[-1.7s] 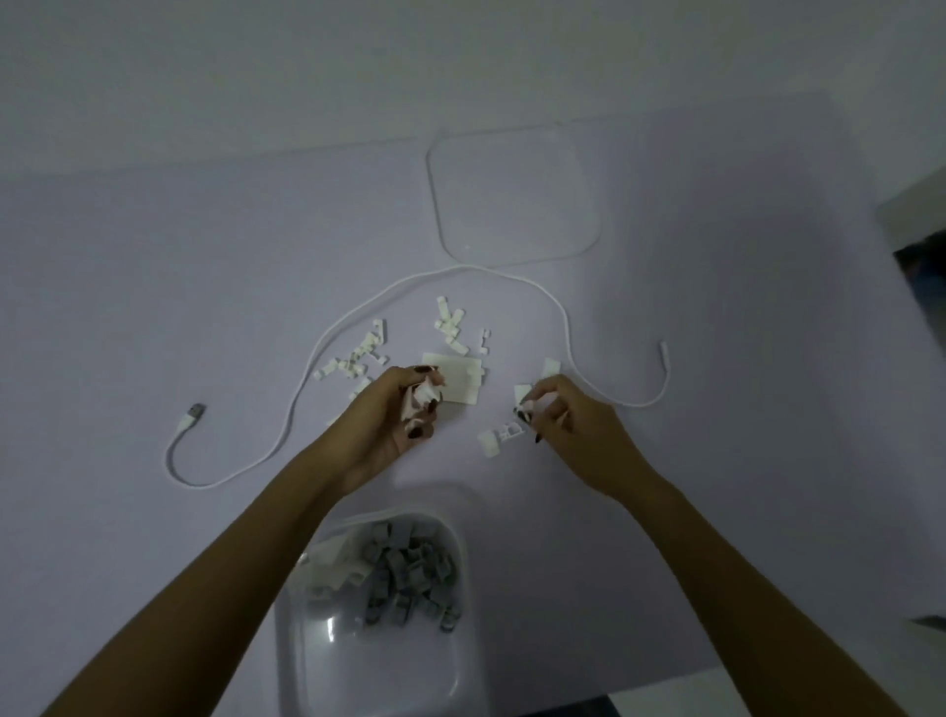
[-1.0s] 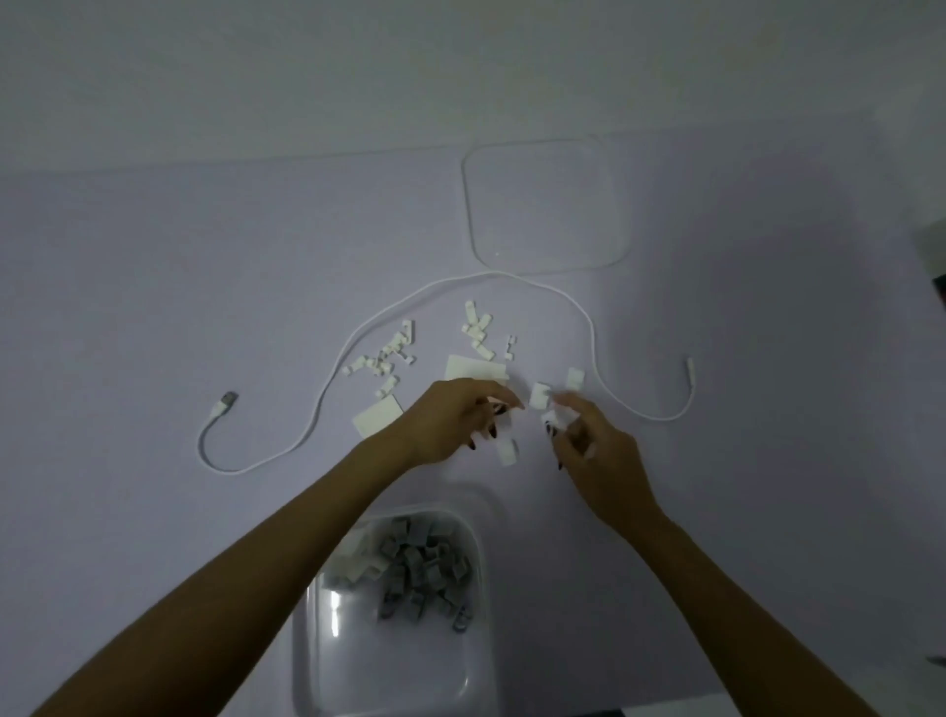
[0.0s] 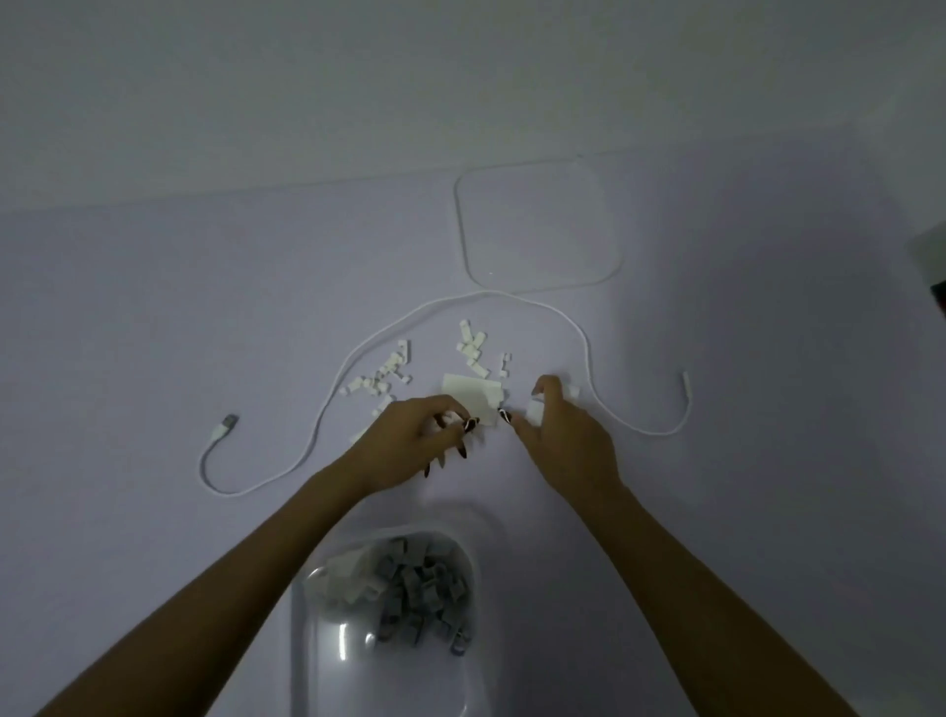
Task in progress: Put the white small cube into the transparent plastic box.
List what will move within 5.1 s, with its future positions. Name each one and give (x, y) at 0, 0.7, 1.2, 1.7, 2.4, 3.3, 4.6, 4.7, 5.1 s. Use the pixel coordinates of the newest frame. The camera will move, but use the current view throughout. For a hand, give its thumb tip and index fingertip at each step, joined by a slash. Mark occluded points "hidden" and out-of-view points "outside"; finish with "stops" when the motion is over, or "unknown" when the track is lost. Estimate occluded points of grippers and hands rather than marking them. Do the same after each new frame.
bunch of white small cubes: (446, 433) hidden hidden hidden (311, 502) (309, 579) (333, 587) stops
bunch of white small cubes: (609, 465) (591, 434) (603, 411) (555, 434) (460, 480) (353, 586) stops
left hand: (461, 421)/(469, 427) (487, 394)/(468, 371) (504, 386)/(483, 355) (420, 411)/(420, 445) (267, 450)/(288, 492) (278, 686)/(305, 614) (373, 434)/(375, 427) (384, 413)/(369, 409) (379, 415)/(362, 409)
right hand: (515, 410)/(538, 395) (570, 397)/(570, 411) (588, 396)/(573, 384) (550, 395)/(566, 395) (414, 465)/(421, 472) (342, 644)/(322, 600) (461, 456)/(456, 447) (493, 422)/(490, 419) (517, 423)/(510, 426)

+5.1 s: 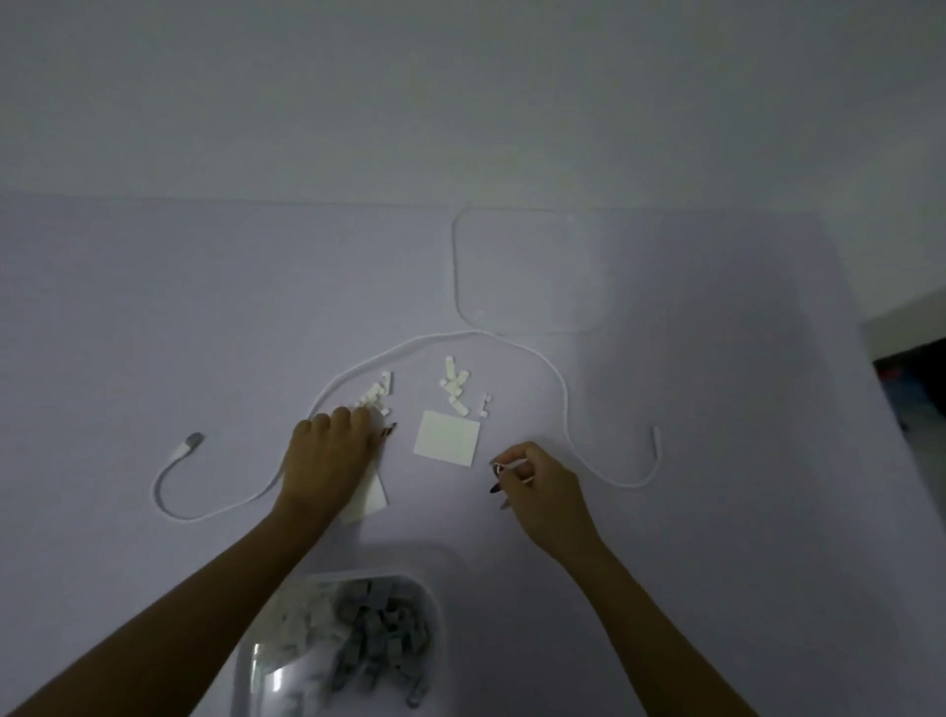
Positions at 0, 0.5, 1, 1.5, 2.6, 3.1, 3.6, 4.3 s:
left hand: (366, 445)/(350, 439) (379, 441)/(374, 433) (354, 332)/(343, 311) (335, 343)/(322, 326) (364, 453)/(347, 429) (350, 418)/(346, 406) (359, 441)/(350, 442) (373, 441)/(357, 419)
right hand: (506, 469)/(499, 471) (520, 437)/(522, 426) (478, 406)/(486, 391) (480, 398)/(499, 377) (493, 422)/(475, 422) (495, 413)/(489, 430) (489, 425)/(472, 412) (451, 410)/(479, 400)

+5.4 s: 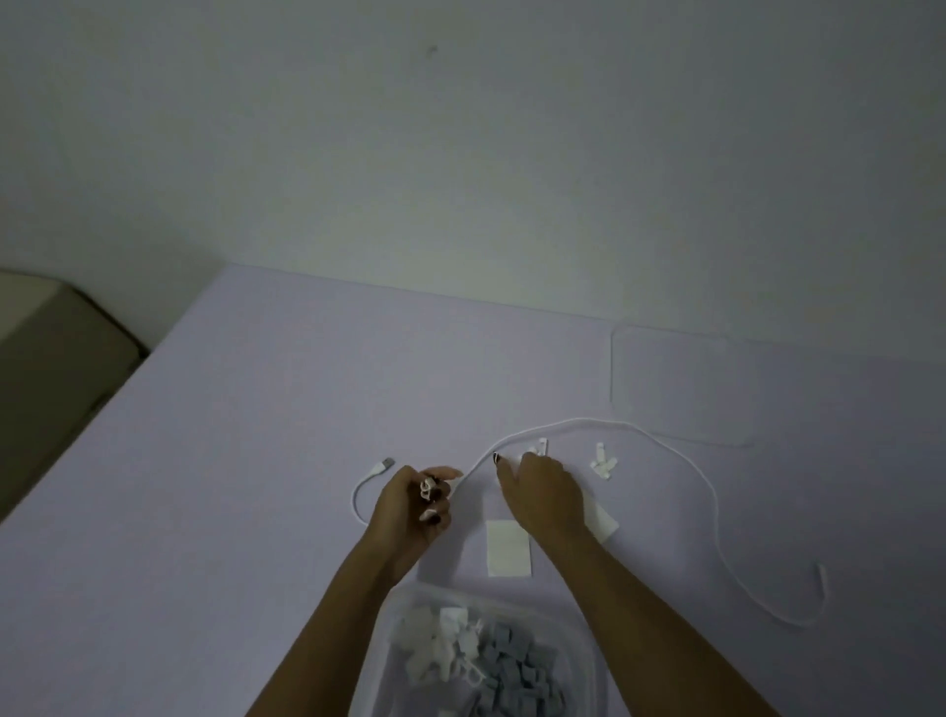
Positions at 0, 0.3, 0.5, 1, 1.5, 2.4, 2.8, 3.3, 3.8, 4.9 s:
bunch of tiny white clips: (430, 497) (419, 506) (455, 491) (533, 448) (533, 445) (515, 455) (526, 434) (538, 431) (549, 428) (519, 453)
bunch of tiny white clips: (603, 463) (603, 463) (603, 463) (603, 463) (603, 463) (595, 449) (595, 452) (656, 481) (658, 484) (602, 463)
left hand: (433, 488)/(459, 479) (417, 463)/(421, 500) (451, 471)/(469, 477) (549, 456)/(513, 442) (531, 463)/(517, 477) (506, 438)/(518, 454) (504, 424)/(520, 439) (538, 449)/(530, 441) (545, 426)/(531, 436) (520, 422)/(526, 436)
right hand: (505, 456)/(521, 481) (499, 507)/(503, 510) (511, 473)/(514, 496) (627, 522)/(635, 535) (655, 495)/(668, 507) (584, 466)/(609, 480) (588, 469)/(604, 481) (643, 463)/(652, 472) (631, 454)/(628, 450) (594, 450)/(594, 451)

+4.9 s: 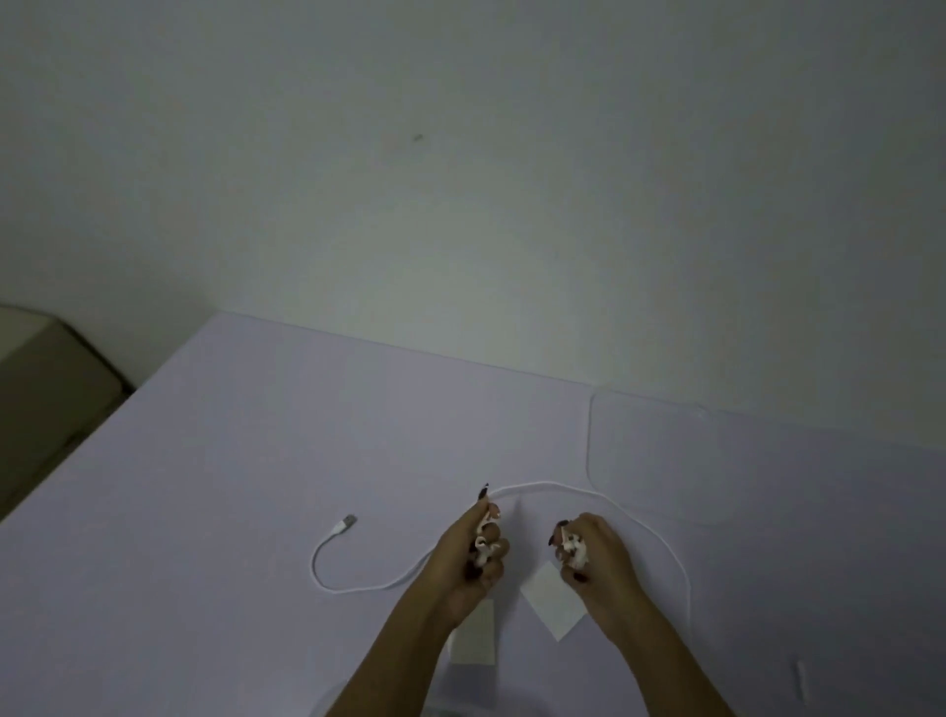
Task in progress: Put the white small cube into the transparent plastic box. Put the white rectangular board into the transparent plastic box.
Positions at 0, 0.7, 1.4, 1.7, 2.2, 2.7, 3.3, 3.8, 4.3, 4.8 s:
white rectangular board: (475, 636) (475, 636) (475, 636) (475, 636) (475, 636) (475, 636) (475, 636) (481, 629) (480, 612) (494, 605)
bunch of tiny white clips: (485, 540) (428, 705) outside outside hidden hidden outside stops
bunch of tiny white clips: (573, 550) outside outside outside hidden hidden outside stops
left hand: (491, 502)/(494, 519) outside outside outside outside outside outside (494, 672)/(477, 575) (497, 628)/(469, 605) (509, 613)/(479, 598)
right hand: (567, 533)/(567, 535) outside outside outside outside outside outside outside (621, 697)/(638, 691) (546, 621)/(571, 591)

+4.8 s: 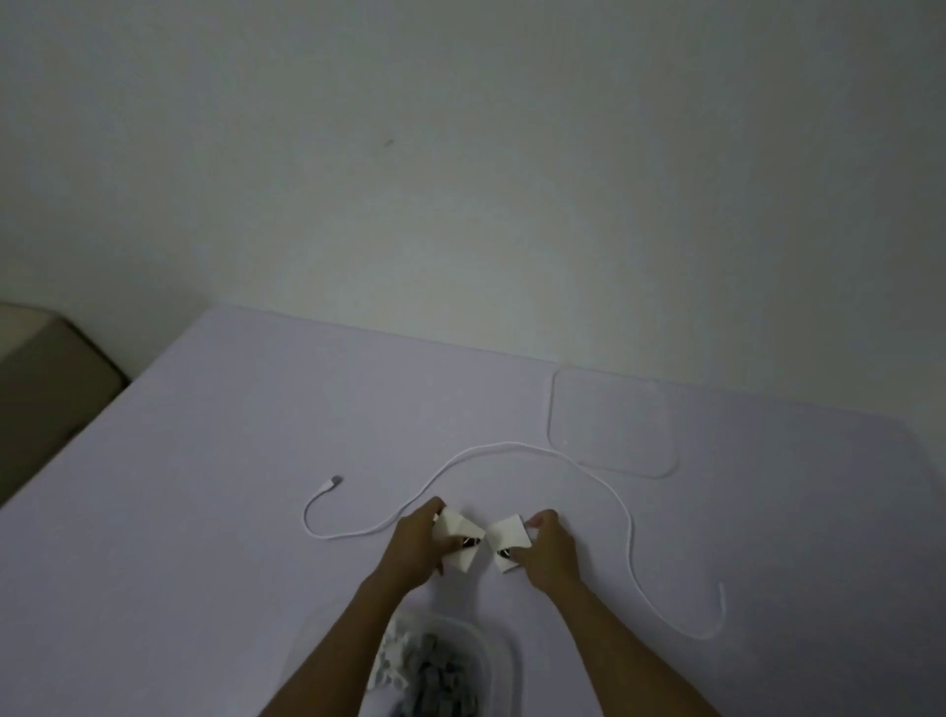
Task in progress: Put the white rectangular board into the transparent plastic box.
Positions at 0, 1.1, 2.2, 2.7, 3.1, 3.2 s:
white rectangular board: (460, 538) (478, 526) outside outside stops
white rectangular board: (508, 541) (493, 528) outside outside stops
left hand: (471, 540)/(446, 530) (469, 498)/(487, 518) (288, 667)/(298, 620) (278, 669)/(293, 621) (288, 661)/(301, 615) (289, 664)/(305, 620)
right hand: (506, 554)/(529, 531) (510, 524)/(501, 506) outside outside stops

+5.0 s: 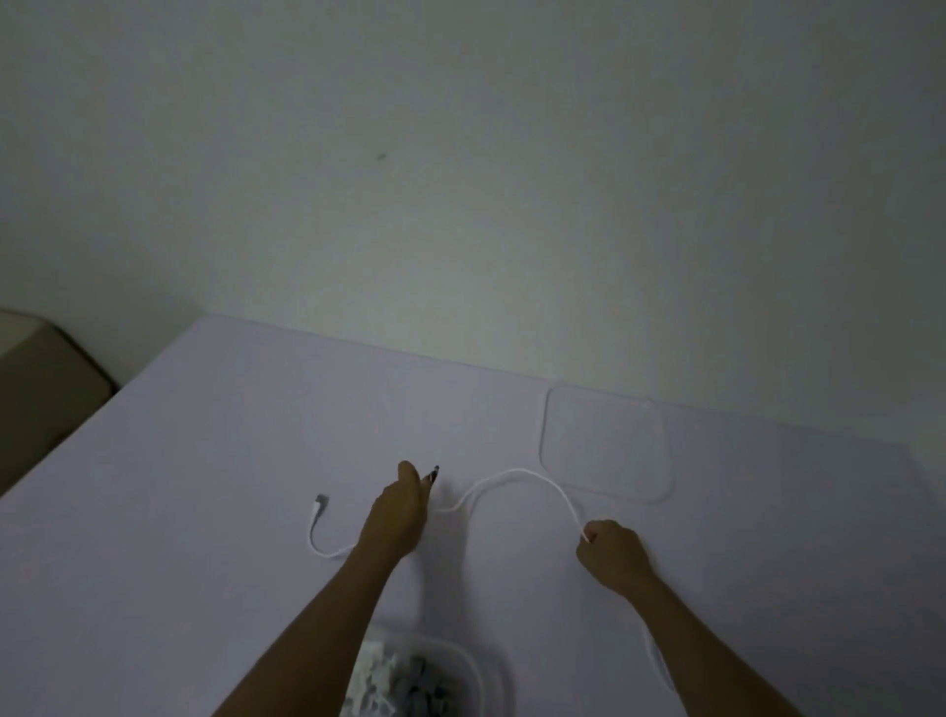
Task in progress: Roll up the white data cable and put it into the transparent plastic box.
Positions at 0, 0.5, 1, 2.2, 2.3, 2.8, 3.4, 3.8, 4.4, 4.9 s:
white data cable: (517, 470) (498, 481) (600, 403) (484, 455) (454, 429) (361, 284) (431, 445) (394, 283) (440, 440) (330, 262)
left hand: (431, 480)/(417, 489) (542, 447)/(529, 465) (355, 427)/(330, 477) (380, 480)/(308, 547) (365, 452)/(293, 523) (345, 216)/(426, 236) (376, 380)/(296, 446) (401, 242)/(458, 257) (427, 407)/(358, 477) (297, 209)/(374, 275)
right hand: (584, 549)/(589, 561) (482, 484)/(493, 400) (675, 387)/(629, 405) (607, 433)/(571, 415) (571, 419)/(536, 411) (366, 512)/(364, 494) (493, 367)/(438, 357) (355, 472)/(366, 412) (527, 336)/(501, 346) (350, 488)/(341, 414)

